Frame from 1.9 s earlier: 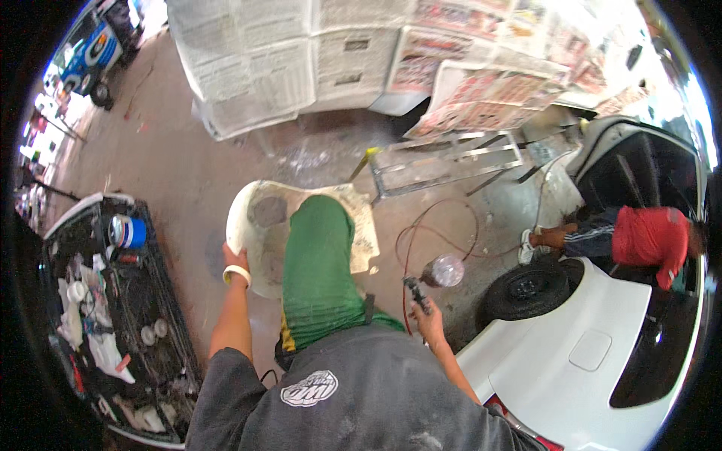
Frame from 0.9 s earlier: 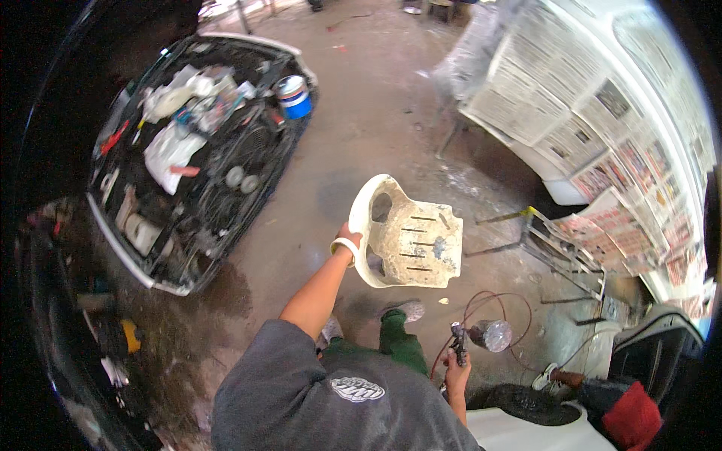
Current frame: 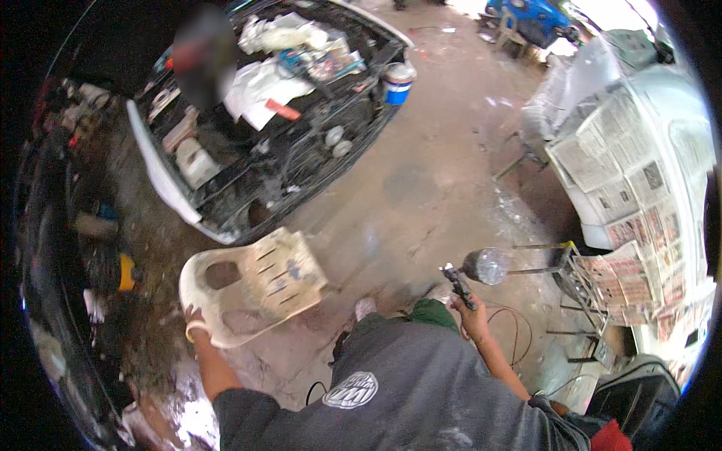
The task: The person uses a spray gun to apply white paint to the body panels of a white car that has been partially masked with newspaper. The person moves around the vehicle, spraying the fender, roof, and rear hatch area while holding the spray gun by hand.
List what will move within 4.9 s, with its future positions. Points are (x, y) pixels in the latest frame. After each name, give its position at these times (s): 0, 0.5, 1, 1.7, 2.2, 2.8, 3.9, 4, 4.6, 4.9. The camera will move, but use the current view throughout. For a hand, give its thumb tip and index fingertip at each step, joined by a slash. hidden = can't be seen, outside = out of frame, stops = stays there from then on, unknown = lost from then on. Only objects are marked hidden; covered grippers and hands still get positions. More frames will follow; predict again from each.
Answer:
cream plastic chair: (262, 286) (294, 250) stops
paint spray gun with cup: (466, 277) (479, 236) (531, 194) (538, 220) (527, 207) (533, 196) (539, 183) (541, 182) (531, 129) (526, 109)
left hand: (199, 306)/(194, 301) (457, 258)/(454, 243) (524, 205)/(524, 201) (521, 220)/(521, 225) (508, 203)/(511, 215) (512, 189)/(515, 205) (516, 185)/(522, 192) (518, 185)/(523, 191) (533, 136)/(525, 131) (517, 108)/(514, 105)
right hand: (453, 300)/(460, 286) (471, 259)/(483, 240) (519, 226)/(532, 208) (553, 219)/(570, 219) (536, 204)/(552, 208) (536, 191)/(552, 189) (550, 181)/(560, 178) (552, 179)/(562, 177) (514, 151)/(529, 144) (505, 112)/(511, 108)

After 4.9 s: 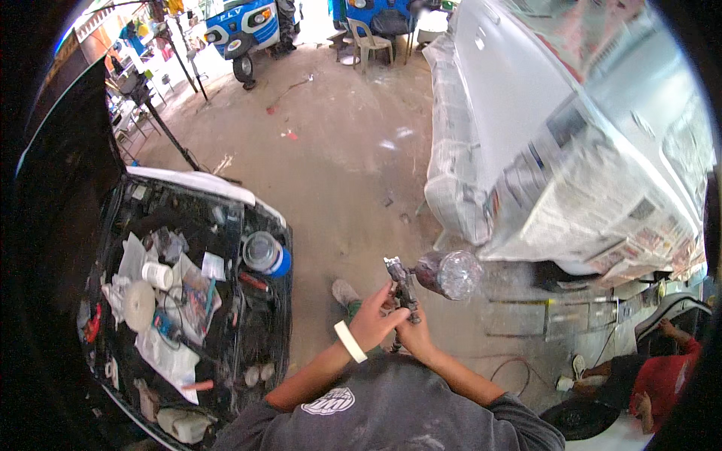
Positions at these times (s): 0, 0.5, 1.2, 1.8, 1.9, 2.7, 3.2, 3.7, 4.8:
paint spray gun with cup: (415, 277) (348, 133) (349, 62) (415, 64) (413, 62) (407, 105) (448, 165) (455, 192) (441, 51)
red air hose: (502, 361) (387, 205) (323, 103) (355, 117) (338, 131) (335, 133) (358, 149) (359, 148) (383, 68)
left hand: (399, 307)/(395, 286) (321, 196)/(327, 191) (327, 88)/(333, 89) (342, 113)/(348, 117) (336, 124)/(340, 126) (339, 100)/(340, 102) (352, 108)/(354, 110) (352, 109)/(354, 112) (412, 67)/(416, 73)
right hand: (387, 309)/(394, 285) (330, 143)/(318, 148) (335, 67)/(330, 70) (403, 62)/(405, 68) (402, 58)/(408, 68) (398, 100)/(401, 110) (438, 155)/(438, 165) (446, 179)/(441, 190) (429, 49)/(433, 55)

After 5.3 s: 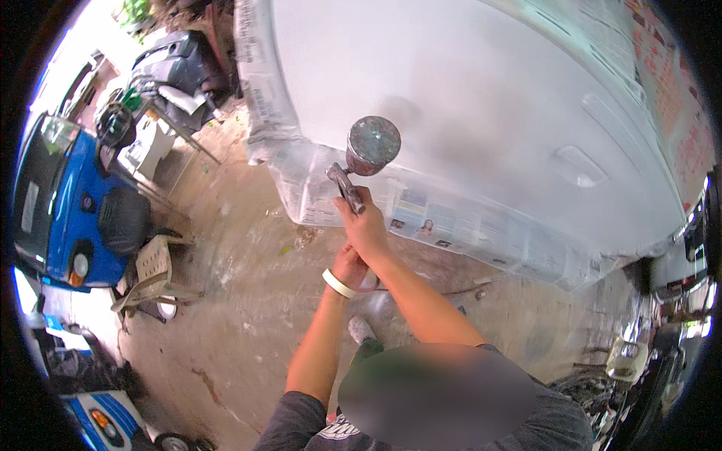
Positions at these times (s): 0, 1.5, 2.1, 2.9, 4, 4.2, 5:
paint spray gun with cup: (353, 171) (586, 257) (335, 143) (615, 268) (482, 177) (354, 129) (614, 236)
red air hose: (378, 290) (507, 352) (377, 319) (542, 356) (472, 343) (416, 342) (544, 350)
left hand: (363, 240)/(371, 233) (364, 347)/(362, 340) (317, 378)/(315, 375) (368, 344)/(364, 342) (327, 354)/(326, 352) (311, 368)/(313, 367) (347, 347)/(348, 341)
right hand: (340, 199)/(352, 195) (570, 267)/(569, 270) (321, 175)/(335, 171) (602, 275)/(600, 277) (459, 206)/(467, 204) (334, 165)/(352, 162) (600, 250)/(598, 252)

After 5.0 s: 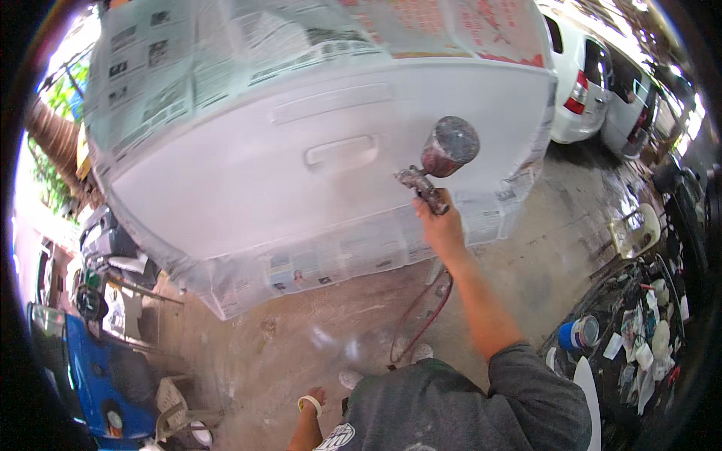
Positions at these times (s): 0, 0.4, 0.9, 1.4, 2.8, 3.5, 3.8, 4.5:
paint spray gun with cup: (429, 174) (560, 159) (527, 151) (247, 191) (575, 130) (405, 113) (197, 153) (126, 155)
red air hose: (426, 325) (505, 311) (487, 317) (311, 340) (516, 300) (411, 325) (279, 327) (245, 310)
left hand: (328, 397)/(329, 392) (355, 402)/(354, 400) (341, 394)/(344, 394) (325, 413)/(329, 414) (347, 393)/(348, 393) (326, 402)/(327, 401) (323, 414)/(323, 410) (334, 427)/(335, 428)
right hand: (417, 199)/(428, 200) (547, 169)/(548, 177) (511, 167)/(514, 175) (241, 223)/(259, 219) (566, 140)/(566, 146) (383, 144)/(398, 152) (189, 189)/(211, 185) (120, 186)/(139, 172)

